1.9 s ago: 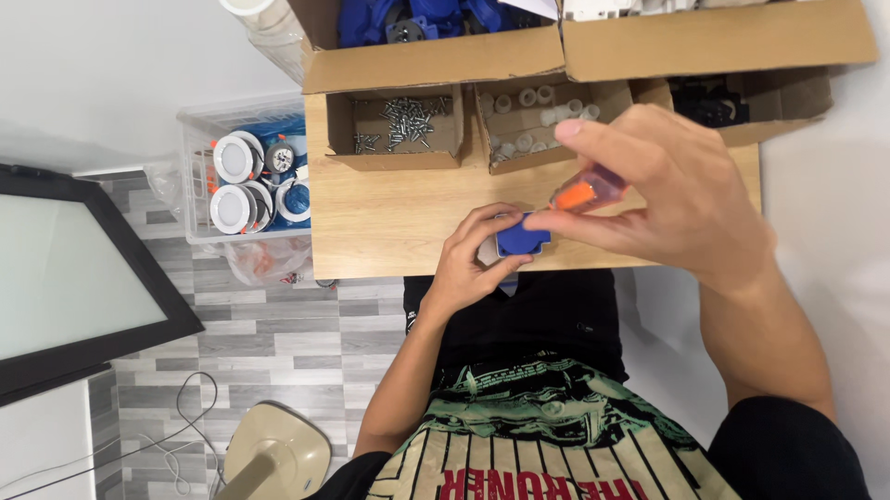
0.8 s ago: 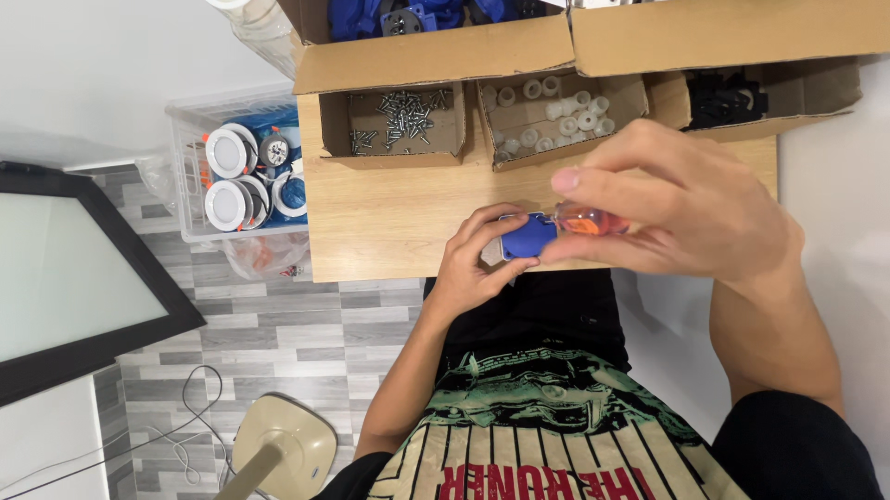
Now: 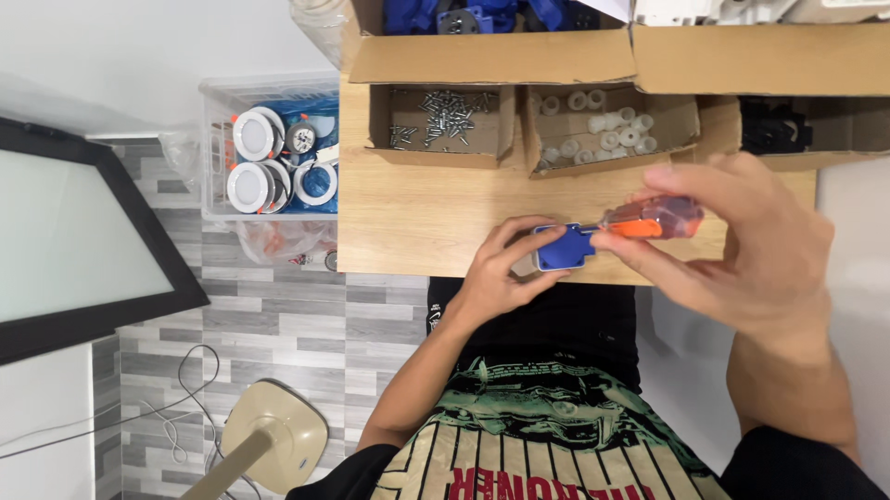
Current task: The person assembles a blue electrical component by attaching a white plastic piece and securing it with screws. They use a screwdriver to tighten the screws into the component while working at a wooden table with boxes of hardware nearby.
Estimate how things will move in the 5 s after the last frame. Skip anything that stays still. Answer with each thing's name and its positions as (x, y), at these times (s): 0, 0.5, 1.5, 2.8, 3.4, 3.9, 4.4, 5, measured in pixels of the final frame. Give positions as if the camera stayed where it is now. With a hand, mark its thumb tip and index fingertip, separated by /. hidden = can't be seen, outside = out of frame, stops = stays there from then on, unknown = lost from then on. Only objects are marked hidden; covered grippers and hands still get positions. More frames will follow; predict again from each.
orange-handled screwdriver: (633, 222) (713, 238) (474, 110) (661, 186) (670, 255) (664, 266) (655, 270) (661, 275)
small silver screw: hidden hidden hidden (475, 156) (491, 248) (474, 244) (476, 243) (480, 250)
left hand: (568, 272)/(561, 228) (568, 273)/(561, 229) (569, 272)/(563, 231) (487, 239)/(481, 197) (504, 255)/(504, 241) (468, 247)/(479, 238) (468, 245)/(476, 239) (478, 254)/(488, 246)
right hand: (604, 241)/(651, 179) (668, 257)/(695, 221) (480, 119)/(483, 109) (707, 193)/(743, 178) (728, 259)/(754, 244) (718, 275)/(742, 258) (705, 283)/(735, 266) (707, 291)/(752, 273)

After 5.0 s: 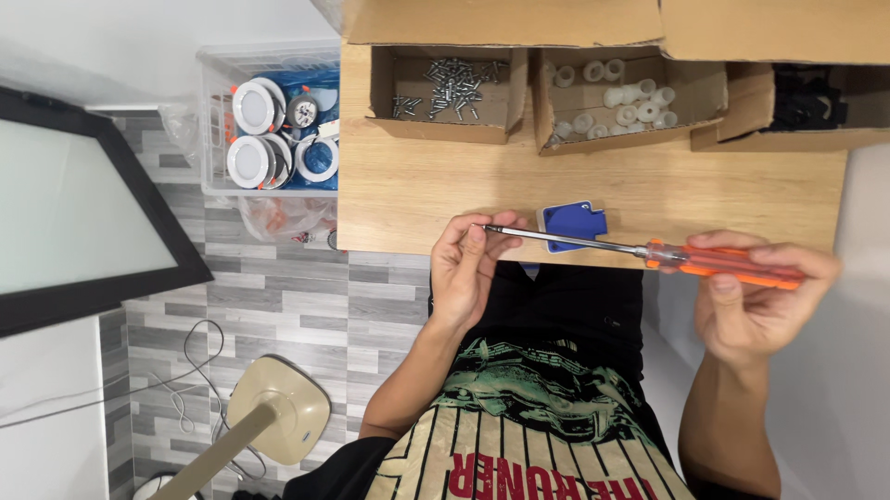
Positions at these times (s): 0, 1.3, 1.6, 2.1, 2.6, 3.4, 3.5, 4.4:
orange-handled screwdriver: (673, 257) (767, 205) (751, 208) (737, 197) (746, 228) (722, 240) (728, 243) (707, 263)
small silver screw: (483, 226) (616, 236) stops
left hand: (480, 231)/(491, 223) (564, 260)/(581, 205) (568, 263)/(584, 208) stops
right hand: (721, 274)/(771, 256) (813, 219)/outside (765, 231)/(882, 144) (687, 216)/(826, 111) (756, 254)/(797, 174) (695, 255)/(742, 187) (749, 267)/(762, 190) (726, 287)/(697, 229)

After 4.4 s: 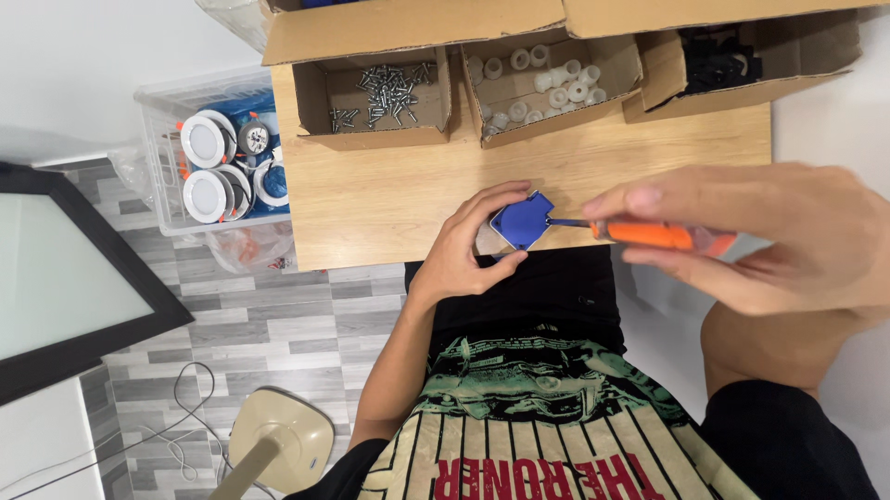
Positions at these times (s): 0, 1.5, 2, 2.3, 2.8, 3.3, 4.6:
orange-handled screwdriver: (634, 232) (618, 215) (624, 214) (620, 201) (612, 231) (603, 219) (603, 220)
right hand: (659, 252)/(616, 201) (551, 270)/(632, 177) (616, 247)/(604, 181) (555, 226)/(618, 127) (629, 251)/(579, 209) (560, 254)/(592, 174) (603, 240)/(582, 198)

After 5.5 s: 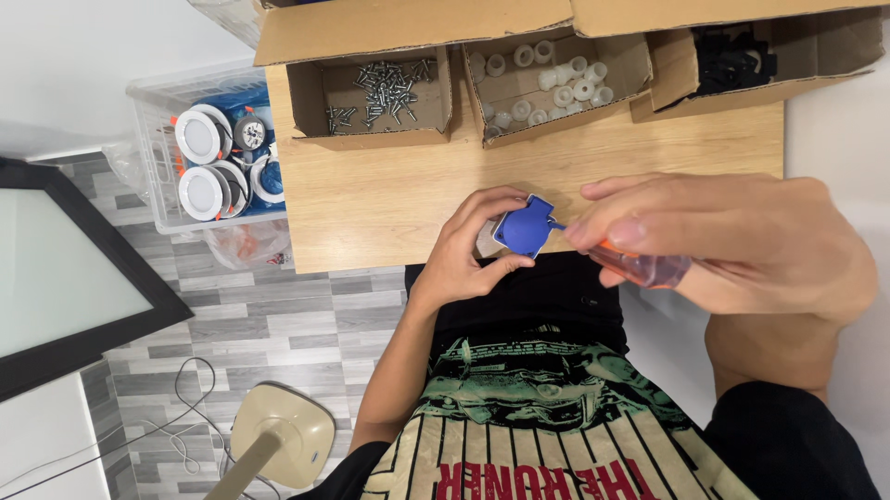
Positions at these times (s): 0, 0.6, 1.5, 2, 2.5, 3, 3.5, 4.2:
orange-handled screwdriver: (617, 256) (593, 212) (518, 96) (474, 86) (515, 101) (599, 112) (632, 191) (642, 220)
blue and white electrical socket: (524, 229) (519, 216) (516, 213) stops
small silver screw: (551, 221) (520, 200) (536, 196) stops
small silver screw: hidden hidden hidden hidden (388, 70) (404, 88) (437, 211) (449, 248)
left hand: (536, 262)/(525, 206) (546, 240)/(502, 196) (543, 241)/(504, 194) (543, 241)/(504, 192) (542, 247)/(505, 193) (539, 252)/(502, 191) (439, 225)/(421, 189) (461, 254)/(438, 250)
right hand: (615, 255)/(594, 244) (578, 224)/(634, 166) (541, 119)/(550, 72) (490, 100)/(490, 71) (545, 123)/(575, 94) (657, 132)/(704, 105) (707, 190)/(731, 164) (712, 222)/(735, 194)

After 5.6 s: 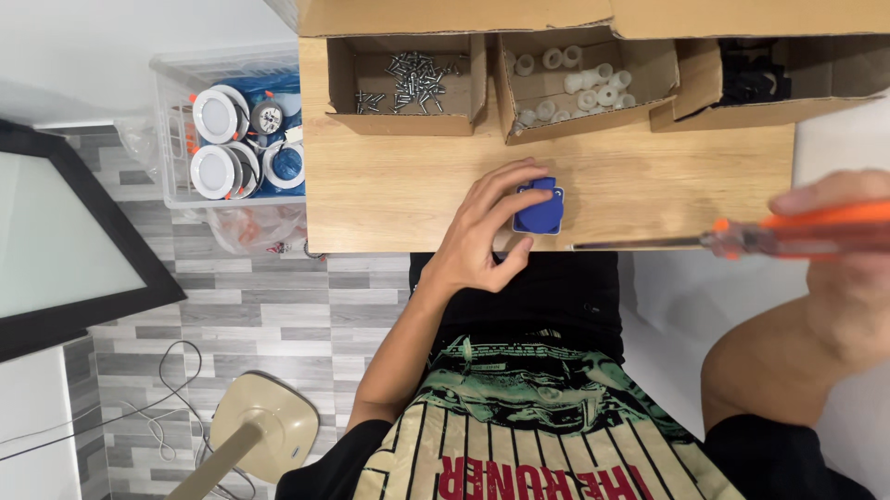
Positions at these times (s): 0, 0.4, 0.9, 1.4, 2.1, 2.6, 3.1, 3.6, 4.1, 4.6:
orange-handled screwdriver: (751, 239) (724, 200) (692, 195) (686, 208) (670, 242) (666, 229) (670, 232) (672, 231) (664, 238) (658, 246)
small silver screw: (569, 247) (571, 225) stops
right hand: (874, 263)/(768, 204) (788, 206)/(871, 117) (704, 201)/(796, 121) (632, 233)/(756, 133) (624, 262)/(737, 243) (674, 254)/(708, 190) (622, 269)/(729, 197) (657, 271)/(716, 190) (623, 275)/(692, 211) (627, 281)/(669, 221)

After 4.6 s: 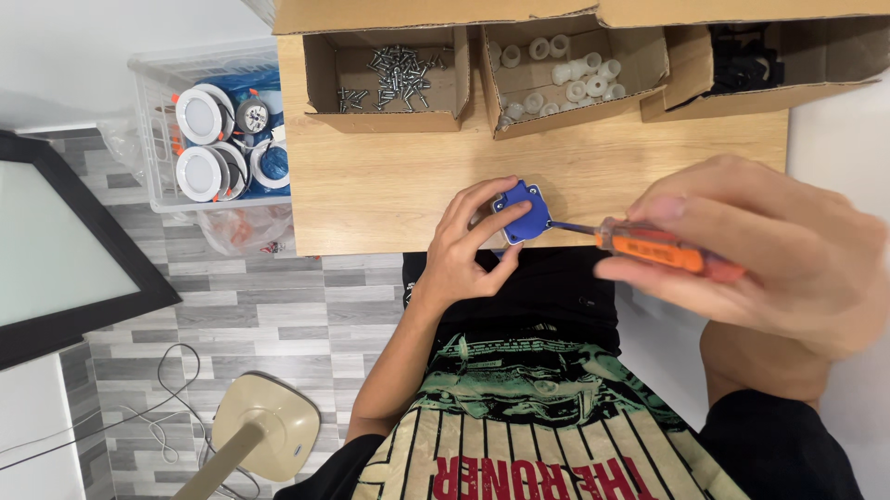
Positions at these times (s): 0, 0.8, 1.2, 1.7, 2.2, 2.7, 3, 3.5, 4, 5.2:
orange-handled screwdriver: (637, 243) (635, 240) (637, 242) (628, 249) (633, 235) (627, 256) (631, 243) (632, 246) (626, 227) (627, 231)
right hand: (607, 280)/(646, 218) (631, 276)/(632, 239) (564, 242)/(668, 216) (639, 281)/(605, 230) (556, 270)/(667, 207) (672, 270)/(635, 222) (579, 244)/(653, 213) (652, 263)/(629, 219) (558, 249)/(641, 181) (555, 268)/(642, 196)

